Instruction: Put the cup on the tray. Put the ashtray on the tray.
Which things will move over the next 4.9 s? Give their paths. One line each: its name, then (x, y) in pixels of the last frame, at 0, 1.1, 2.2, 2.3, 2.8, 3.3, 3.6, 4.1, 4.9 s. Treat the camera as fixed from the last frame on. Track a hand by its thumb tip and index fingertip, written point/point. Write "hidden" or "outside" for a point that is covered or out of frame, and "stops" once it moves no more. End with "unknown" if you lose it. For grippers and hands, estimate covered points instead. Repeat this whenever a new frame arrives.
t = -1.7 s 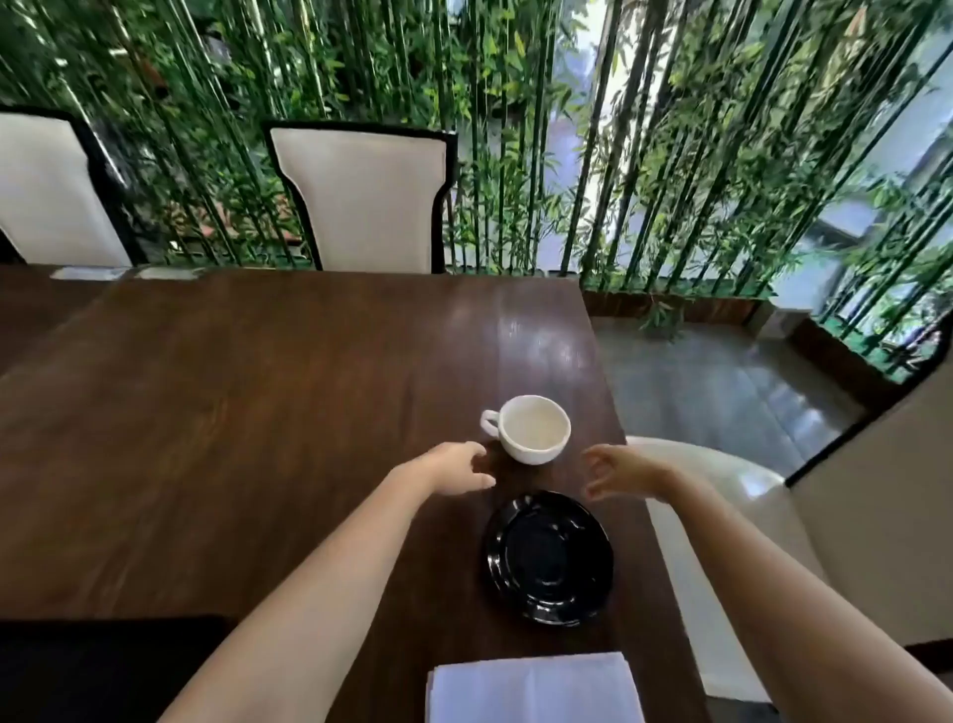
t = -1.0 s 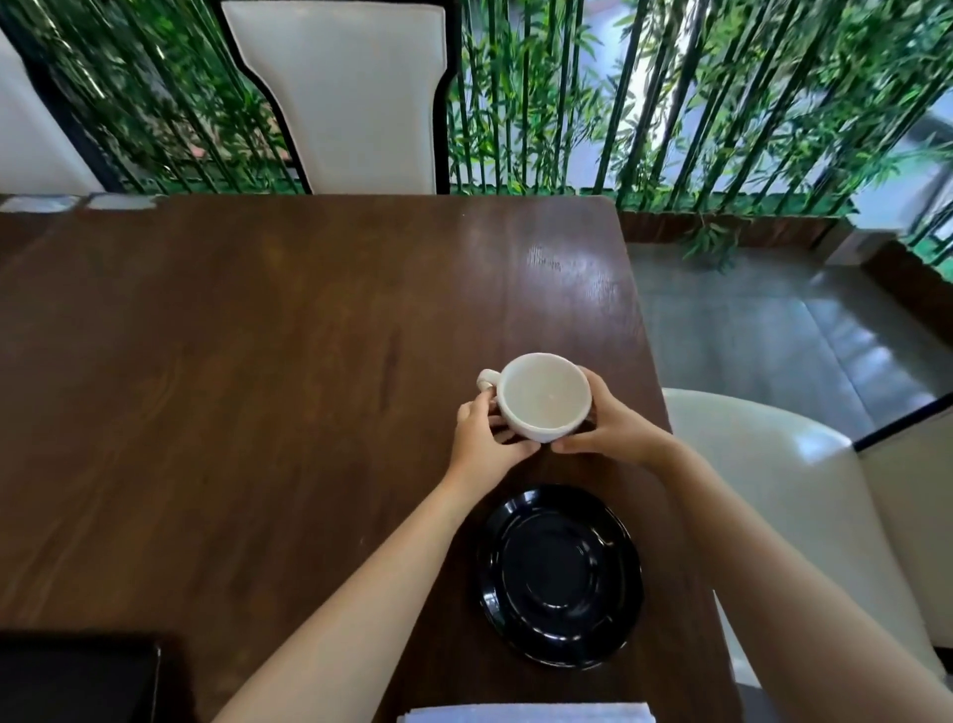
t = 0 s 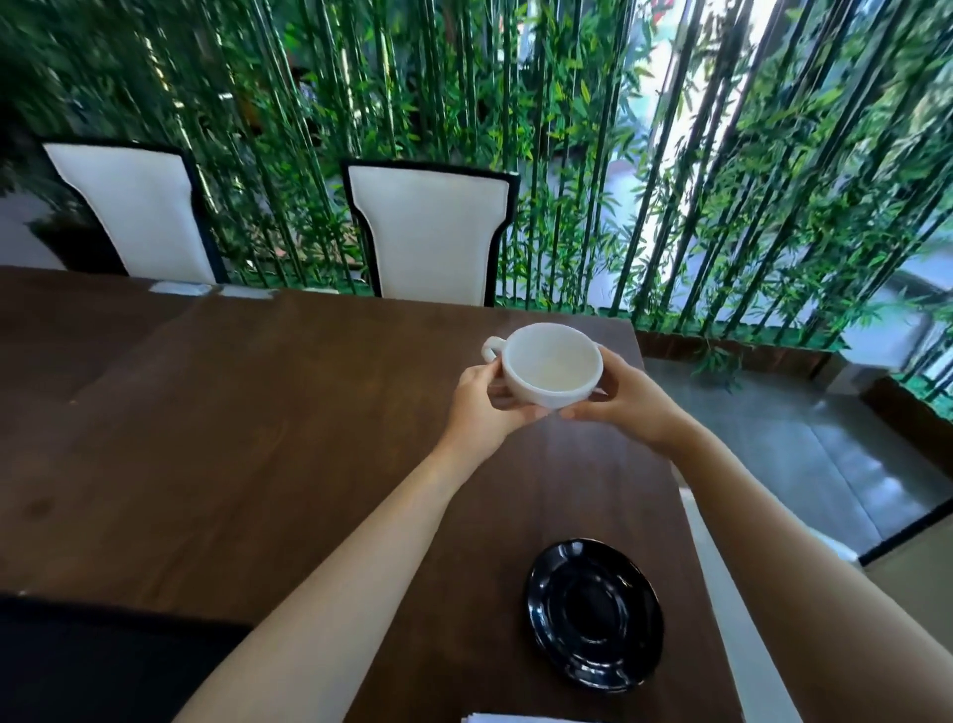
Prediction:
white cup: (551, 364) outside outside outside (25, 647) (27, 644) (39, 637) (30, 646) (30, 646)
left hand: (542, 409)/(512, 359) outside outside outside (1, 714)/outside (20, 702)/outside (16, 706)/outside outside (344, 554)/(349, 532)
right hand: (559, 419)/(562, 344) outside outside outside outside outside (24, 708)/(22, 622) (89, 667)/(106, 616) (424, 559)/(428, 507)

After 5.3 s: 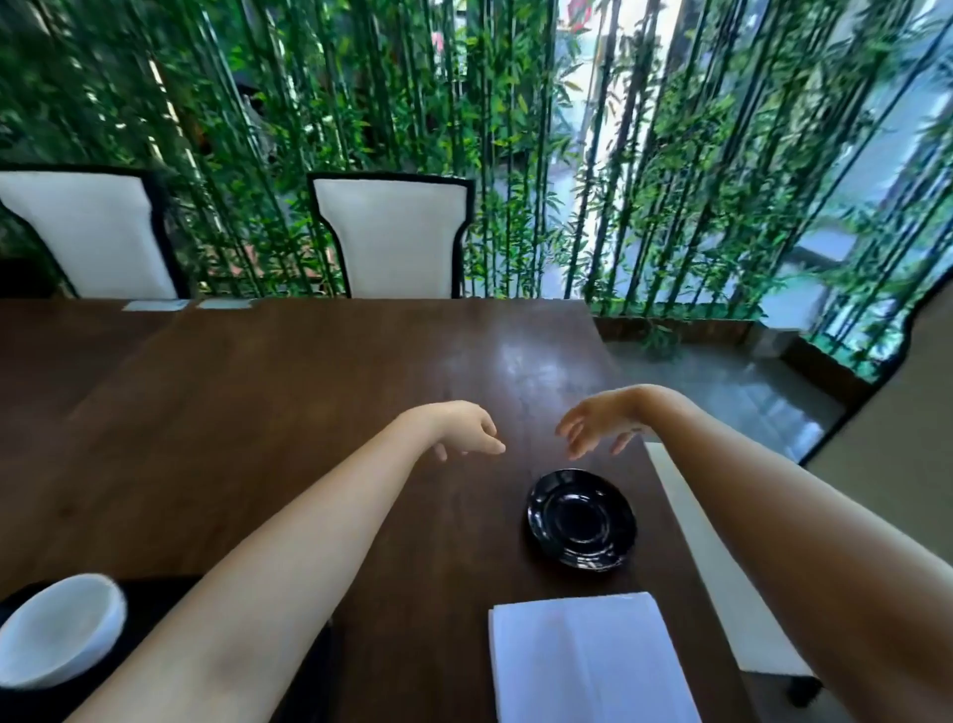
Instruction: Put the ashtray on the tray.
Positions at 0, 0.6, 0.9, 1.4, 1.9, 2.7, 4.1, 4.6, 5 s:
black round ashtray: (581, 519) (581, 519) (581, 519) (581, 522) (579, 520) (560, 503) (181, 561) (152, 655) (187, 674)
left hand: (502, 446)/(490, 443) (556, 464)/(546, 441) (547, 489)/(539, 462) (539, 512)/(538, 472) (535, 513)/(536, 474) (513, 499)/(514, 455) (109, 600)/(86, 535) (83, 712)/(52, 655) outside/(101, 671)
right hand: (570, 456)/(556, 430) (619, 492)/(616, 457) (614, 515)/(617, 478) (614, 528)/(608, 481) (618, 525)/(611, 481) (606, 509)/(598, 465) (273, 519)/(232, 474) (239, 596)/(197, 566) (259, 616)/(227, 586)

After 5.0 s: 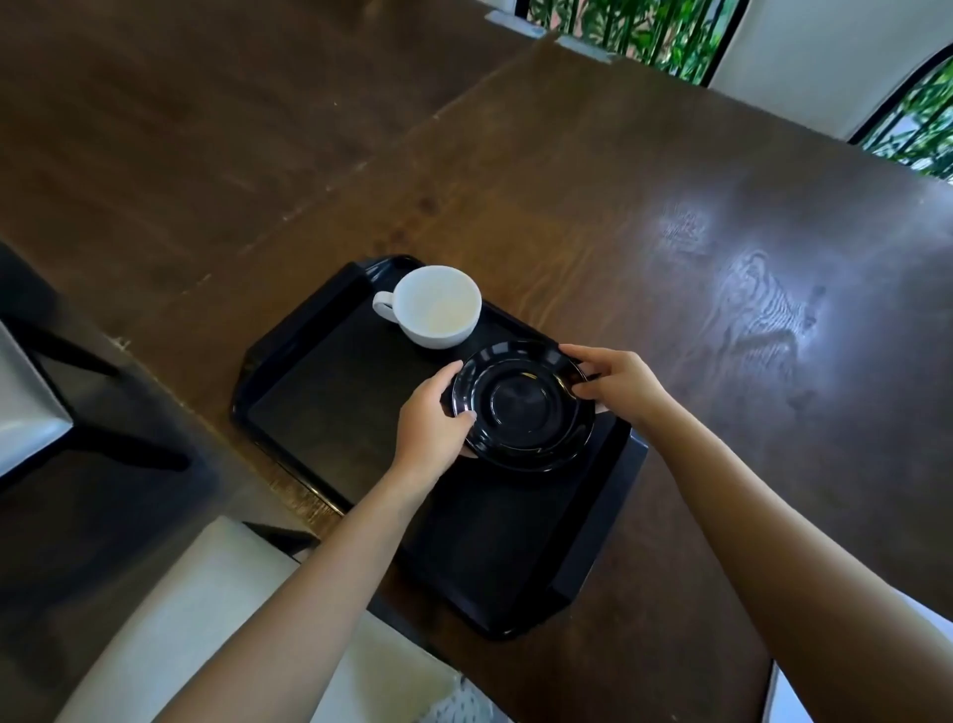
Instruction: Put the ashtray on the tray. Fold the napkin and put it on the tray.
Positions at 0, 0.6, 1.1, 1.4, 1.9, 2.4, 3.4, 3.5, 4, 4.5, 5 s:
white cloth napkin: (789, 701) (789, 701) (789, 701) (789, 701) (789, 701) (789, 701) (805, 671) (807, 679) (828, 676) (841, 643) (788, 610)
left hand: (473, 410)/(463, 358) (479, 423)/(470, 371) (475, 417)/(473, 378) (495, 385)/(490, 353) (720, 452)/(710, 409) (888, 699)/(864, 640) outside outside outside (821, 624)/(832, 624) (771, 566)/(768, 561)
right hand: (582, 395)/(560, 351) (584, 400)/(561, 359) (580, 398)/(567, 358) (606, 402)/(600, 362) (824, 488)/(806, 453) outside outside outside outside outside outside

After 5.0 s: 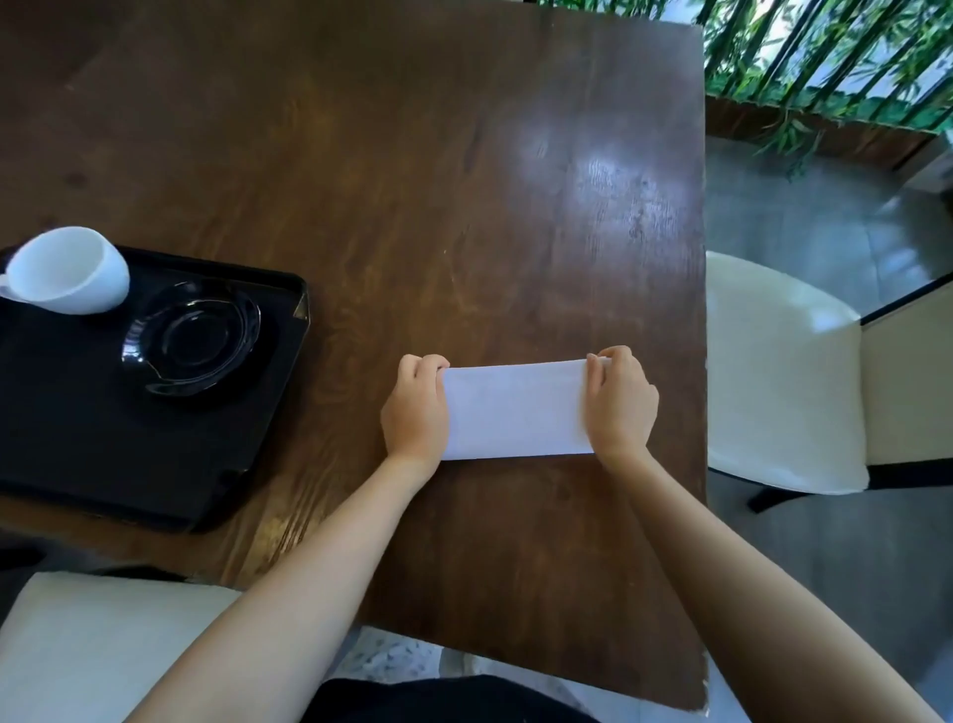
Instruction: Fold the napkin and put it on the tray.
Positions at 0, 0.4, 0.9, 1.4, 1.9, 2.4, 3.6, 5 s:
white cloth napkin: (515, 408) (518, 414) (563, 411) (513, 414) (497, 411) (513, 412) (530, 410) (511, 415)
left hand: (432, 372)/(441, 371) (439, 383)/(439, 378) (485, 394)/(473, 353) (477, 393)/(464, 352) (588, 377)/(570, 334) (553, 394)/(539, 349) (489, 428)/(487, 368) (408, 372)/(418, 364)
right hand: (600, 356)/(602, 363) (608, 364)/(605, 368) (490, 373)/(491, 340) (545, 386)/(555, 345) (556, 394)/(566, 345) (565, 386)/(569, 345) (585, 454)/(581, 378) (620, 387)/(621, 420)

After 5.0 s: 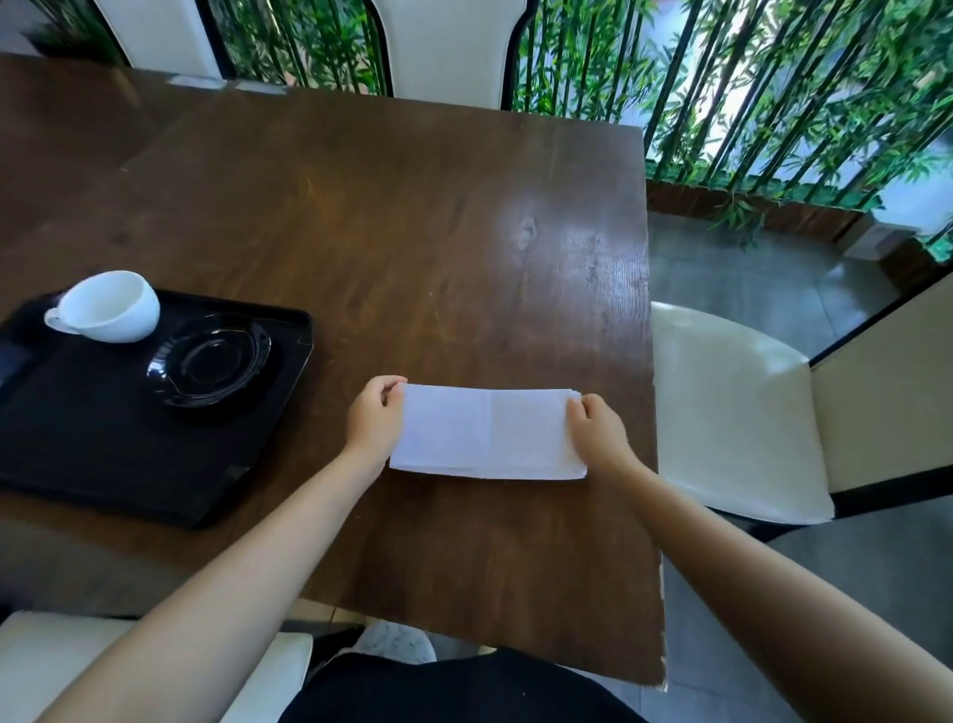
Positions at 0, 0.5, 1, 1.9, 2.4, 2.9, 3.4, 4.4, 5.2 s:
white cloth napkin: (488, 432) (488, 441) (490, 433) (481, 426) (457, 432) (444, 429) (443, 432) (448, 434) (445, 421)
left hand: (396, 385)/(404, 380) (453, 423)/(453, 383) (492, 452)/(495, 414) (474, 405)/(481, 395) (432, 391)/(429, 393) (414, 408)/(397, 378) (430, 424)/(431, 387) (429, 423)/(430, 386) (443, 492)/(418, 442)
right hand: (577, 396)/(579, 423) (554, 418)/(562, 416) (554, 401)/(553, 396) (512, 380)/(509, 382) (512, 374)/(498, 379) (455, 432)/(471, 387) (440, 443)/(464, 394) (439, 469)/(463, 402) (483, 458)/(487, 460)

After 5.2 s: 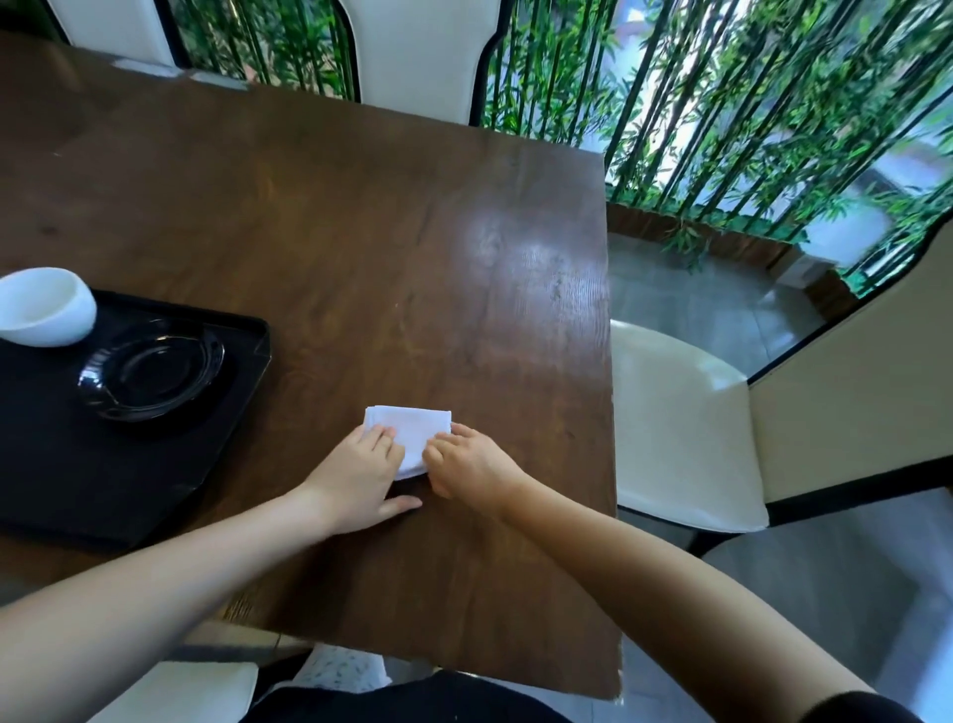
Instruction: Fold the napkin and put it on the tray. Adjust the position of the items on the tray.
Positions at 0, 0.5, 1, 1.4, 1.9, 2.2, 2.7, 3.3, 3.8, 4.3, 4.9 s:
white cloth napkin: (410, 437) (407, 391) (399, 306) (184, 299) outside outside outside outside outside stops
left hand: (406, 510)/(382, 458) (390, 357)/(396, 356) (346, 239)/(364, 257) (150, 238)/(189, 255) outside outside outside outside (10, 373)/(6, 339) (82, 376)/(102, 361) outside/(1, 320)
right hand: (448, 475)/(452, 477) (444, 329)/(464, 353) (451, 229)/(458, 279) (287, 216)/(311, 272) outside/(31, 261) outside outside outside/(19, 395) (131, 356)/(163, 310) (207, 364)/(212, 329) (81, 303)/(72, 271)

